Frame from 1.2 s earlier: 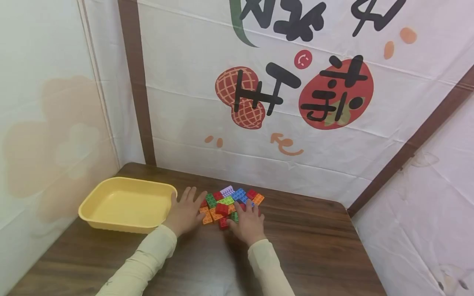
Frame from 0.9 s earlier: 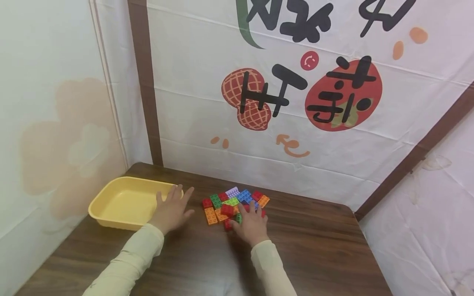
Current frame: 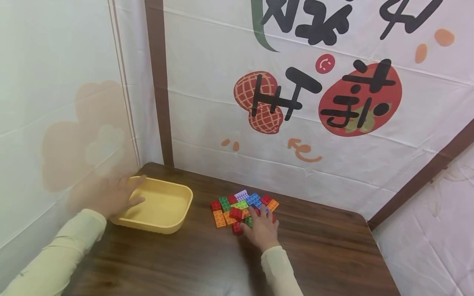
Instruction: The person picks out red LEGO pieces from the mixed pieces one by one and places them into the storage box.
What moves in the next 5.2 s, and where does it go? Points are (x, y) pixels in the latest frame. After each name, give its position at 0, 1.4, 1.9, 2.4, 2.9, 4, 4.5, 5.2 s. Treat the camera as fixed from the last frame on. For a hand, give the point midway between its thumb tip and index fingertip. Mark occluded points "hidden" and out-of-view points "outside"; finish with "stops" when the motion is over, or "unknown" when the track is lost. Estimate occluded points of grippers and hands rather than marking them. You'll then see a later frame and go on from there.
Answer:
yellow plastic storage box: (150, 206) (170, 218) (170, 222) (169, 225) stops
red LEGO brick: (236, 213) (236, 213) (236, 213) (234, 213) (233, 213) (226, 205) (216, 203) (199, 200)
left hand: (136, 187) (149, 193) (143, 201) stops
right hand: (235, 215) (246, 212) (240, 210) (223, 211) (222, 213) (214, 205) (204, 204) (187, 202)

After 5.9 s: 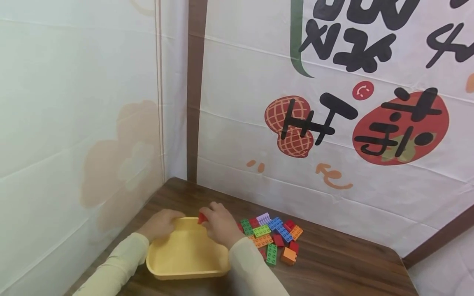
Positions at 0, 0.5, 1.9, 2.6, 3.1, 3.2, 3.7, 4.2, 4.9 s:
red LEGO brick: (202, 218) (185, 223) (178, 237) stops
right hand: (192, 218) (175, 222) (170, 236) (169, 238) (166, 236) (167, 236) (184, 224) (213, 215) (246, 245)

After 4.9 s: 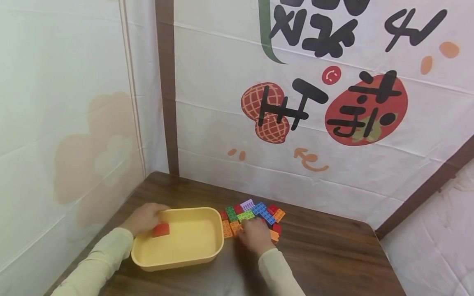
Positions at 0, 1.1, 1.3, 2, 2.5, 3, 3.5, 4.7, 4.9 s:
red LEGO brick: hidden (238, 242) (238, 239) (242, 230) (236, 225) (223, 219) (206, 216) (166, 227) (162, 233)
right hand: (230, 232) (227, 242) (227, 238) (231, 230) (225, 226) (212, 221) (193, 218) (155, 228) (152, 236)

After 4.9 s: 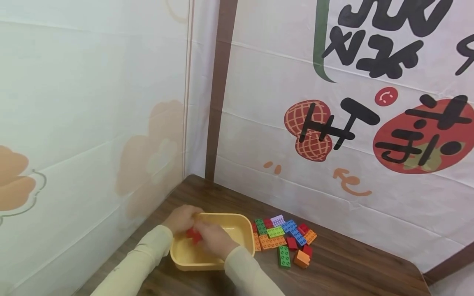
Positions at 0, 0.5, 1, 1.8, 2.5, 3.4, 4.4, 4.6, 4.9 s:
red LEGO brick: (196, 236) (191, 245) (189, 244) stops
right hand: (188, 237) (185, 246) (183, 243) (187, 241) (212, 224) (262, 222) (277, 240) stops

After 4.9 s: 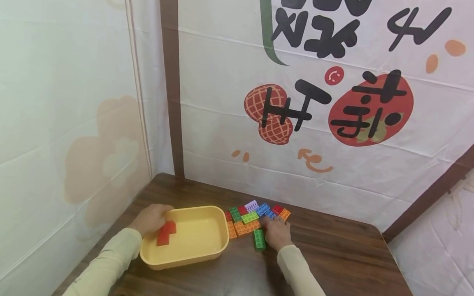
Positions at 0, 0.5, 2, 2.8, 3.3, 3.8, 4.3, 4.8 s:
red LEGO brick: hidden (274, 225) (259, 214) (243, 210) (236, 210) (224, 210) (212, 210) (202, 212)
right hand: (253, 227) (260, 225) (246, 215) (233, 211) (222, 210) (211, 211) (199, 213) (189, 216)

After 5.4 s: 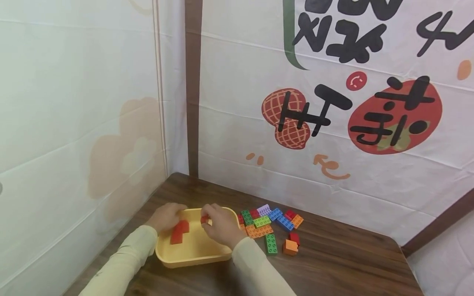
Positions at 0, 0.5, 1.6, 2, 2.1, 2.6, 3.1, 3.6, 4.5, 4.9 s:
red LEGO brick: (204, 220) (200, 228) (179, 245) (176, 246) stops
right hand: (193, 222) (188, 230) (170, 246) (166, 249) (164, 251) (168, 248) (186, 227) (216, 216) (281, 235) (285, 235)

